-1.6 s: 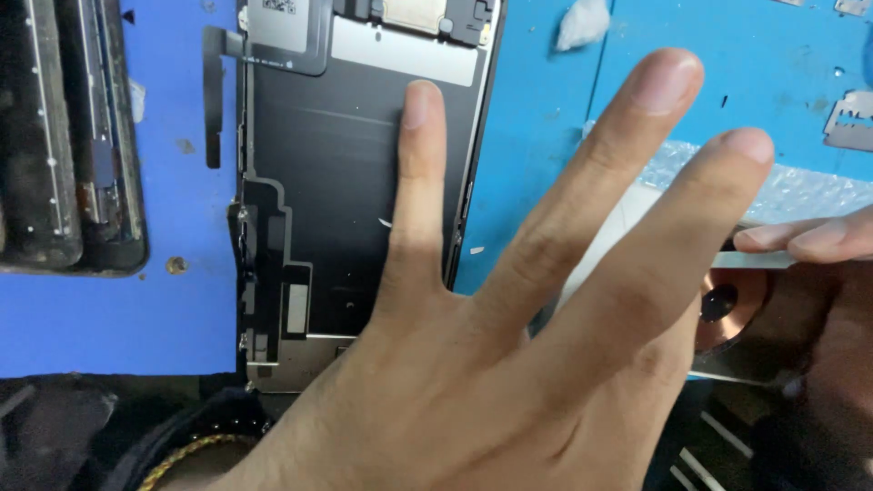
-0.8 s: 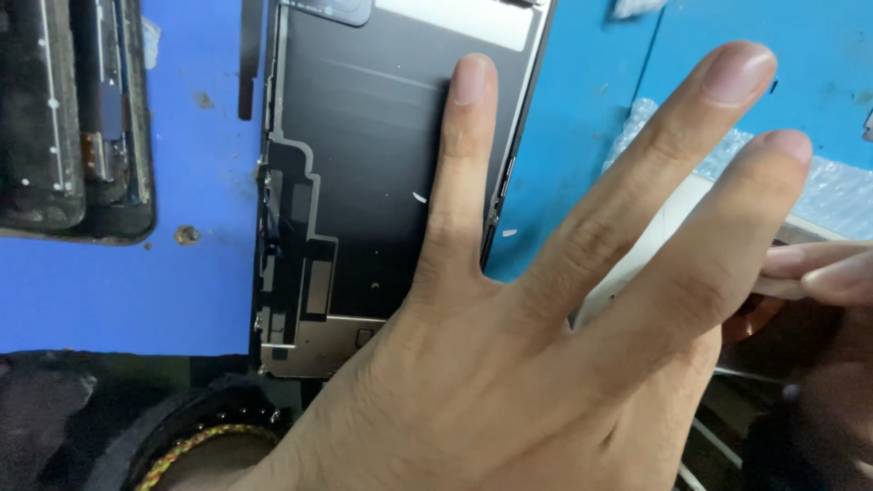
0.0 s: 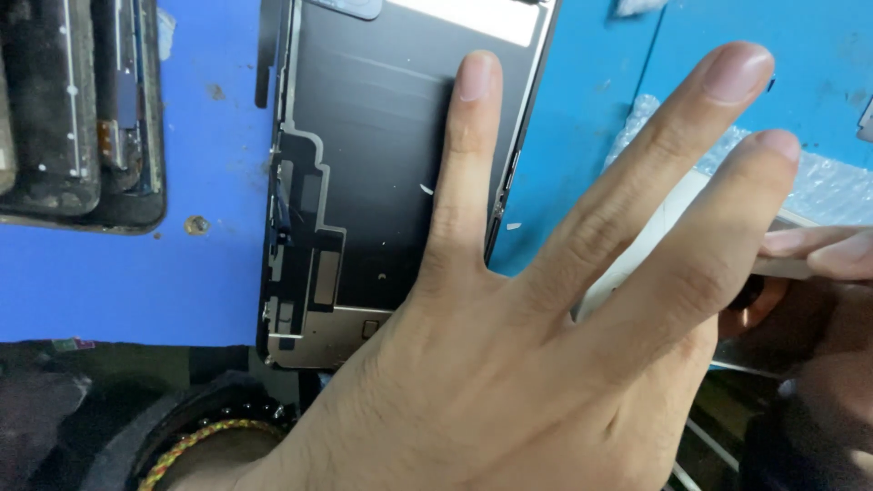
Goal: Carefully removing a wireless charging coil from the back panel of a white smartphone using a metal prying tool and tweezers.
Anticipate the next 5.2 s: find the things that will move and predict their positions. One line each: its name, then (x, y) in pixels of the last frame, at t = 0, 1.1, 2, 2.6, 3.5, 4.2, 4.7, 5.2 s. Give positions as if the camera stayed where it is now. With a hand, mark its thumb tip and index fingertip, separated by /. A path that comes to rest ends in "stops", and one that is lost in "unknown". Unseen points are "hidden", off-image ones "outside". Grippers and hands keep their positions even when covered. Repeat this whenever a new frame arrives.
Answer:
flat metal prying tool: (816, 271) (822, 253) (841, 236) (817, 285) (815, 291) (814, 291) (813, 280) (815, 277)
left hand: (723, 361)/(669, 301) (725, 355)/(676, 295) (716, 360)/(656, 300) (709, 349)/(711, 273) (715, 356)/(719, 279) (731, 338)/(714, 277) (733, 334)/(707, 274) (732, 338)/(684, 269)
right hand: (814, 308)/(812, 261) (865, 278)/(816, 236) outside/(844, 240) (840, 311)/(816, 289) outside/(797, 278) outside/(785, 286) outside/(789, 287) outside/(786, 276)

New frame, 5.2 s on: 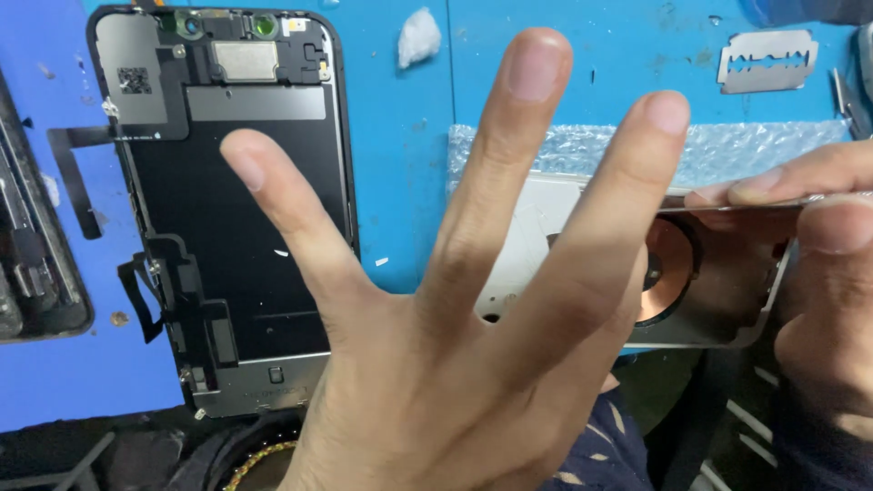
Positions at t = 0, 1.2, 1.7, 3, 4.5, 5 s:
flat metal prying tool: (777, 205) (757, 209) (754, 207) (769, 261) (771, 267) hidden
left hand: (649, 303)/(594, 237) (586, 284)/(548, 262) (586, 273)/(548, 239) (597, 276)/(575, 236) (625, 278)/(587, 249) (667, 442)/(616, 244)
right hand: (857, 204)/(758, 206) (832, 214)/(746, 216) (818, 195)/(741, 199) (773, 267)/(745, 236) (754, 269)/(757, 232) unknown

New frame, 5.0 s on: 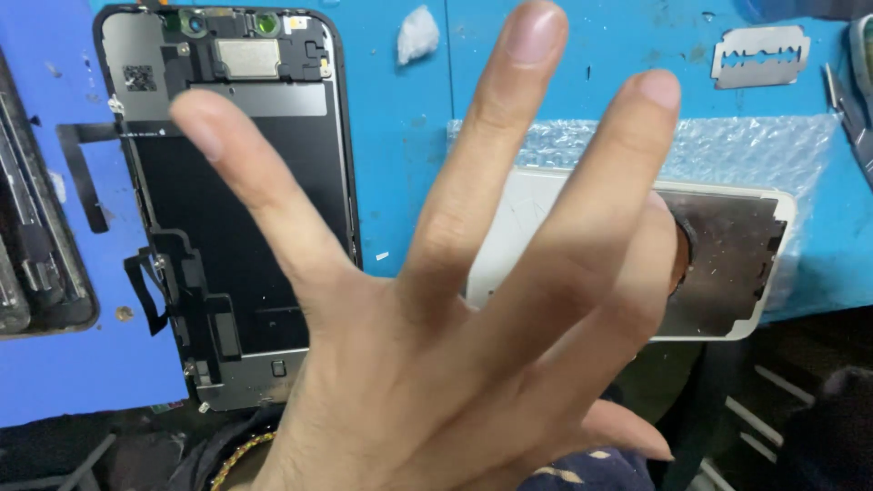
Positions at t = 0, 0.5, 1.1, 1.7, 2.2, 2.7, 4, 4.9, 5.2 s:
flat metal prying tool: hidden hidden (781, 345) (726, 328) (790, 270) (866, 200) (796, 251) (768, 236) (751, 250)
left hand: (668, 404)/(614, 219) (623, 396)/(621, 177) (627, 409)/(629, 162) (655, 394)/(683, 193) (638, 385)/(648, 209) (665, 376)/(654, 209) (638, 422)/(624, 208) (645, 404)/(589, 225) (595, 280)/(571, 227)

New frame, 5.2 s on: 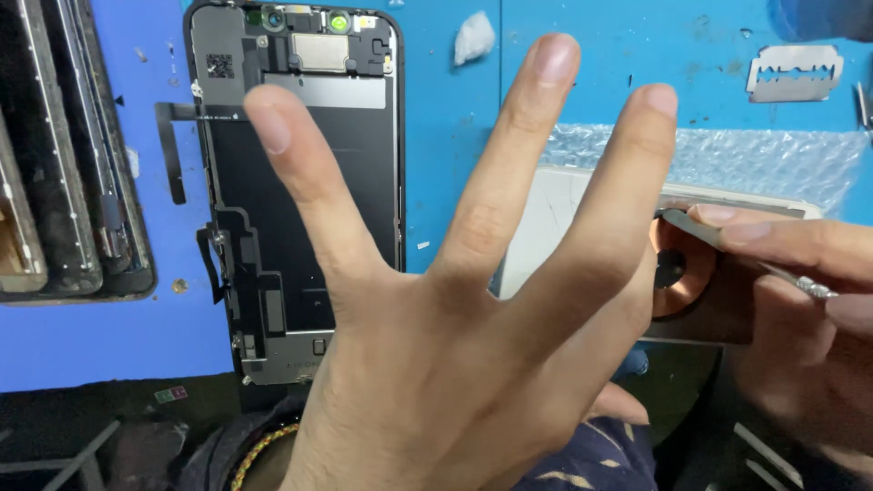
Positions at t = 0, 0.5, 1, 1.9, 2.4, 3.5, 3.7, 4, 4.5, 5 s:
flat metal prying tool: (784, 274) (805, 252) (781, 230) (759, 245) (774, 252) (782, 231) (765, 228) (767, 225) (830, 276) (837, 262)
left hand: (629, 291)/(609, 237) (619, 274)/(593, 197) (573, 284)/(539, 267) (539, 268)/(503, 288) (544, 285)/(509, 270) (514, 295)/(494, 310) (507, 295)/(489, 310) (510, 292)/(486, 308) (510, 300)/(482, 298) (517, 285)/(483, 271)
right hand: (776, 267)/(747, 222) (798, 240)/(762, 220) (817, 234)/(782, 232) (785, 261)/(776, 233) (749, 290)/(774, 239) (820, 277)/(788, 234) (798, 260)/(777, 210) (803, 244)/(766, 226) (798, 294)/(807, 238) (839, 266)/(838, 230)

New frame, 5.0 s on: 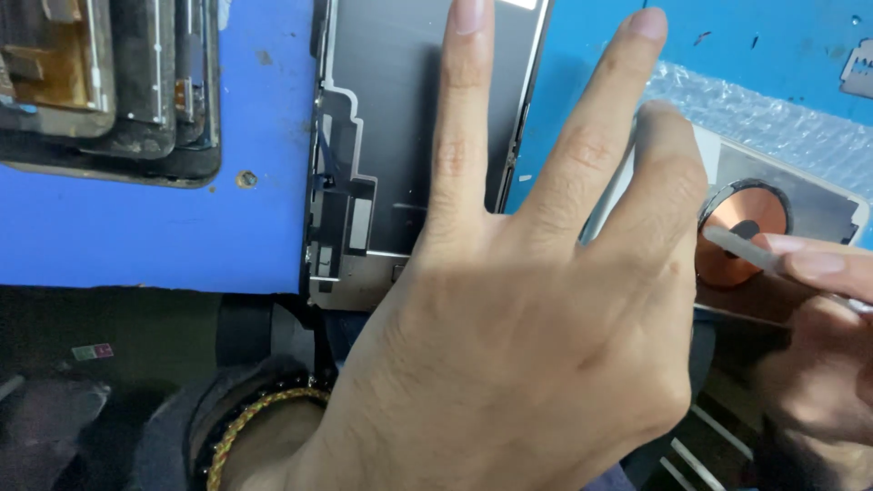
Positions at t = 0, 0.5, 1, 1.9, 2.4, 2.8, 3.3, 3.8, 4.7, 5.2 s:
flat metal prying tool: (812, 286) (802, 273) (800, 264) (794, 267) (787, 271) (796, 263) (773, 262) (781, 260) (747, 282) (795, 292)
left hand: (654, 256)/(592, 247) (664, 246)/(588, 256) (655, 263)/(595, 241) (667, 252)/(605, 237) (677, 263)/(625, 227) (679, 272)/(644, 215) (691, 269)/(648, 236) (681, 331)/(630, 285) (662, 294)/(620, 264) (691, 301)/(695, 225)
right hand: (814, 290)/(814, 261) (825, 300)/(792, 275) (839, 300)/(797, 278) (832, 289)/(792, 277) (798, 284)/(773, 269) (825, 303)/(787, 287) (782, 267)/(756, 255) (796, 283)/(754, 246) (768, 292)/(742, 281) unknown

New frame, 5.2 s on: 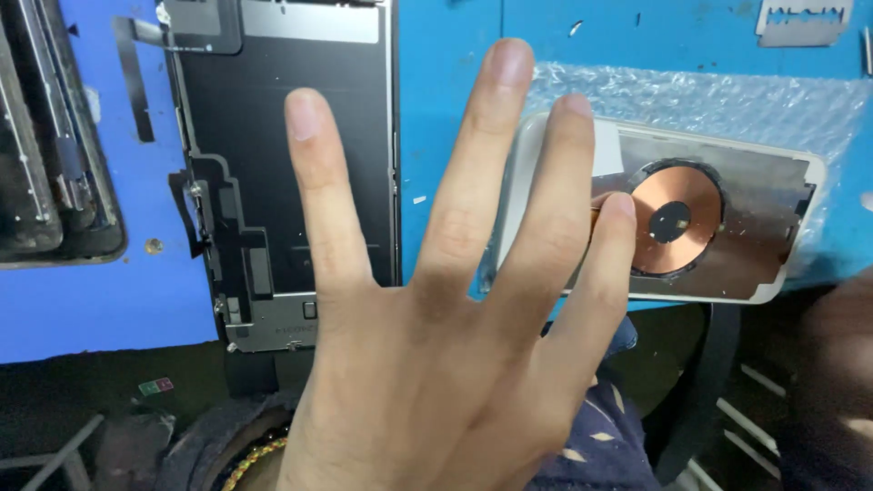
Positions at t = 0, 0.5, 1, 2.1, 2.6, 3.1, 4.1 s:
flat metal prying tool: (812, 231) outside (821, 230) (786, 256) (827, 270) (783, 280) (796, 266)
left hand: (610, 280)/(605, 197) (628, 313)/(654, 173) (628, 387)/(695, 179) (634, 395)/(680, 184) (649, 418)/(682, 173) (646, 409)/(672, 177) (664, 401)/(701, 195)

